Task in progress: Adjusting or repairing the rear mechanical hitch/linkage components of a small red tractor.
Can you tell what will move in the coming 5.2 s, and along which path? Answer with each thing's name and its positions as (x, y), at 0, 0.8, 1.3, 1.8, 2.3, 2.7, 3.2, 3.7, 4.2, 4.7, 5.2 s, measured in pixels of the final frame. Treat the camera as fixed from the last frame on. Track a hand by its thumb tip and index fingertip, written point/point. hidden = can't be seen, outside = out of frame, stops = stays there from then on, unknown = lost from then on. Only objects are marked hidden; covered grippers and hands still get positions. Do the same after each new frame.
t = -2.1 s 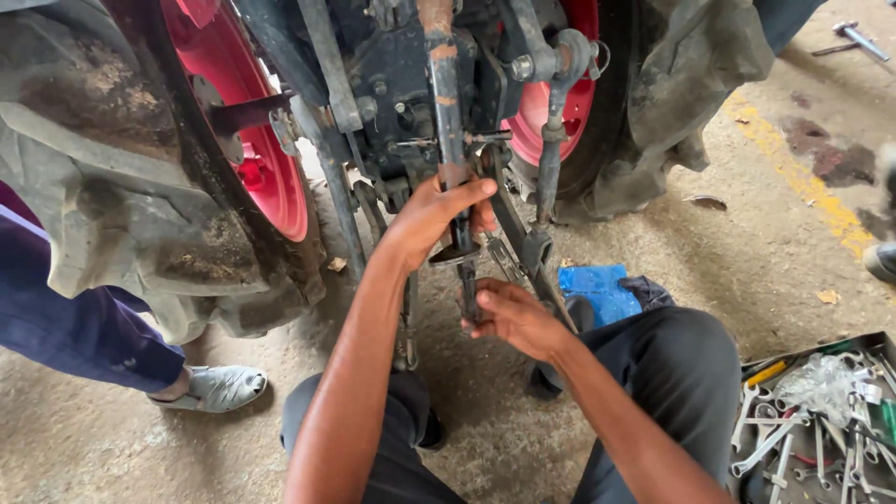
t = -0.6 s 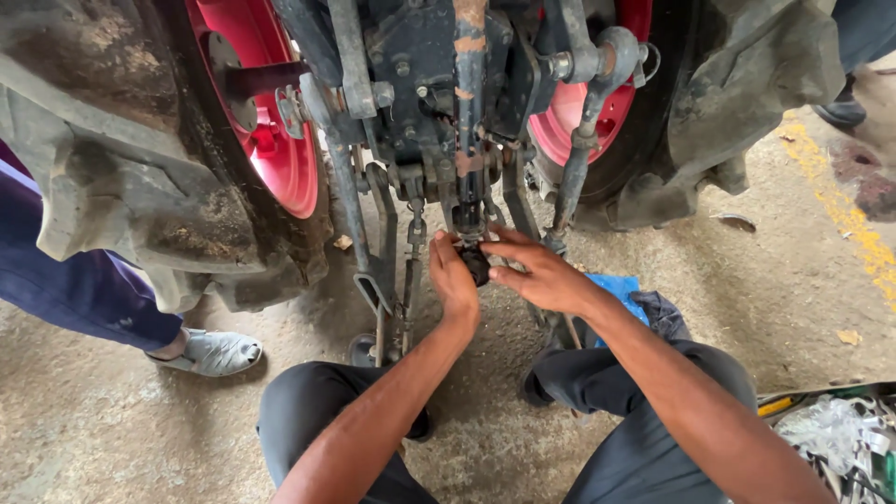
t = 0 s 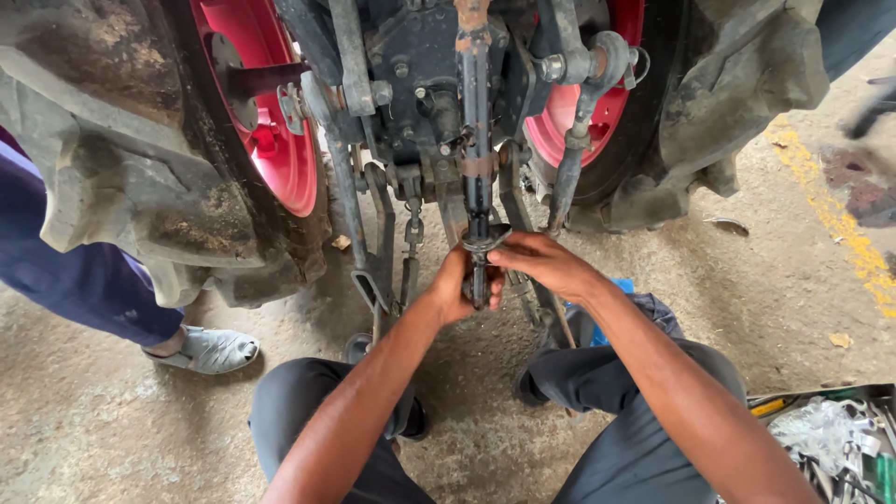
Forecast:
rusty black tractor top link: (476, 134) (482, 124) (476, 121) (479, 122) (472, 125) (470, 116) (470, 122) (476, 126) stops
left hand: (472, 233)/(498, 263) (474, 267)/(481, 257) (467, 257)/(498, 271) (454, 252)/(489, 270) (451, 264)/(470, 256) (451, 252)/(477, 264) (449, 257)/(478, 258) (458, 256)/(487, 266) (459, 259)/(486, 272) (461, 272)/(488, 268) (462, 267)/(495, 284)
right hand: (493, 258)/(490, 266) (491, 245)/(479, 239) (479, 257)/(457, 258) (475, 250)/(463, 247) (464, 252)/(469, 261) (474, 248)/(463, 245) (461, 254)/(482, 251) (471, 258)/(462, 262) (478, 252)/(466, 249) (469, 259)/(480, 257) (482, 260)/(473, 261)

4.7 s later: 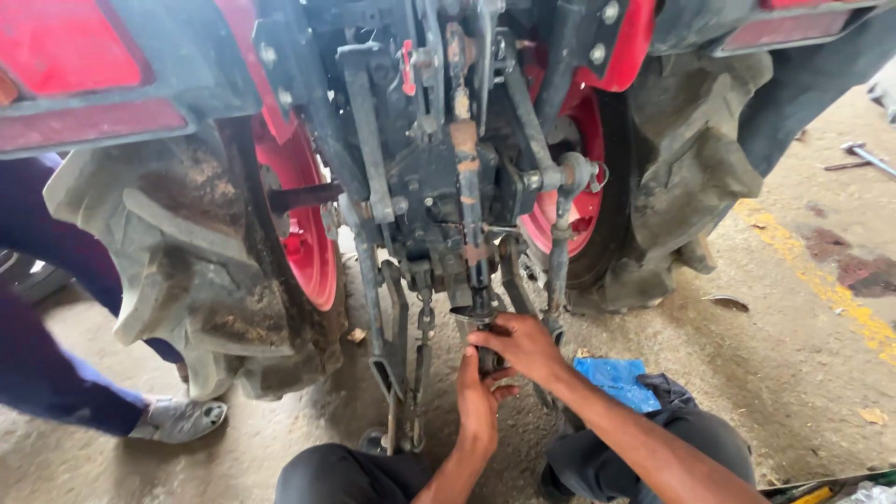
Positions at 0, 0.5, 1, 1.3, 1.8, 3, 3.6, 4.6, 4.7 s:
rusty black tractor top link: (472, 224) (473, 227) (472, 221) (463, 232) (468, 236) (466, 259) (464, 253) (475, 254) (473, 251)
left hand: (465, 350)/(491, 346) (466, 346)/(498, 361) (459, 344)/(480, 345) (477, 356)/(508, 376) (438, 262)/(438, 242) (472, 255)/(485, 283) (430, 256)/(473, 263) (489, 283)/(477, 277) (488, 283)/(475, 278)
right hand: (472, 338)/(482, 336) (483, 338)/(476, 340) (475, 345)/(487, 349) (511, 306)/(498, 303) (478, 243)/(458, 258) (489, 275)/(488, 241) (489, 262)/(504, 259) (514, 249)/(498, 250) (506, 254)/(501, 246)

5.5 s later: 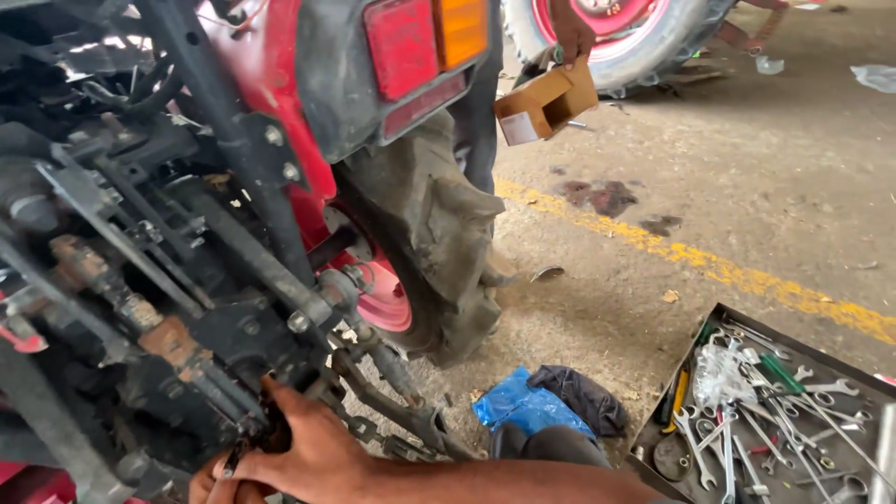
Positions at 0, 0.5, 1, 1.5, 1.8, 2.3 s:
right hand: (227, 467)/(243, 389) (281, 383)/(257, 426) (272, 378)/(263, 446) (260, 387)/(277, 473) (254, 400)/(289, 471) (282, 412)/(262, 462)

